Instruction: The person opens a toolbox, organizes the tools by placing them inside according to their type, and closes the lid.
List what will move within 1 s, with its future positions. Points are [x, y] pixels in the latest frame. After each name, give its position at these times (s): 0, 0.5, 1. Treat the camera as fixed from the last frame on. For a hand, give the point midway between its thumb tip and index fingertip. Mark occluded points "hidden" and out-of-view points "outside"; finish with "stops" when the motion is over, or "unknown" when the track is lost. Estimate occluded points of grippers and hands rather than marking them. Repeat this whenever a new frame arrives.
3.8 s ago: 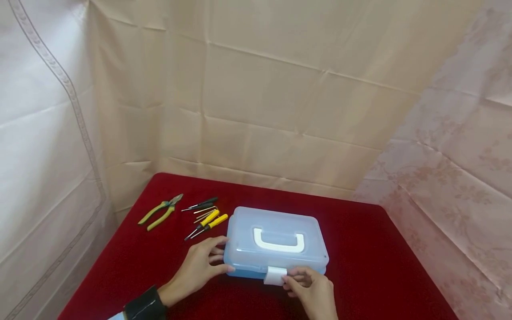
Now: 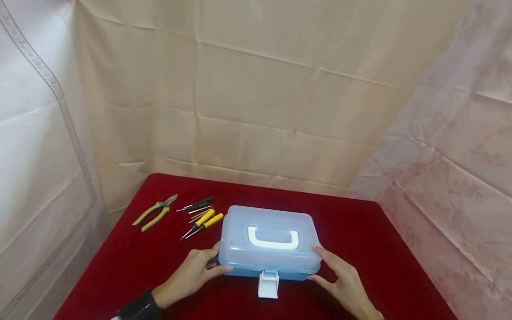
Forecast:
right hand: [314, 262] [322, 252] unknown

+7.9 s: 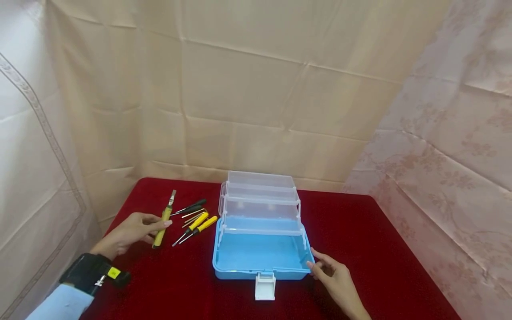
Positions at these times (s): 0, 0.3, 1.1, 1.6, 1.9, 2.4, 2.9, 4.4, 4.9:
pliers with yellow-green handles: [165, 217] [168, 217] [179, 219] [184, 221] [189, 222] [192, 224] [197, 228] [218, 237] [224, 237]
left hand: [167, 222] [170, 222] [179, 225] [184, 227] [189, 229] [192, 231] [197, 234] [219, 243] [223, 244]

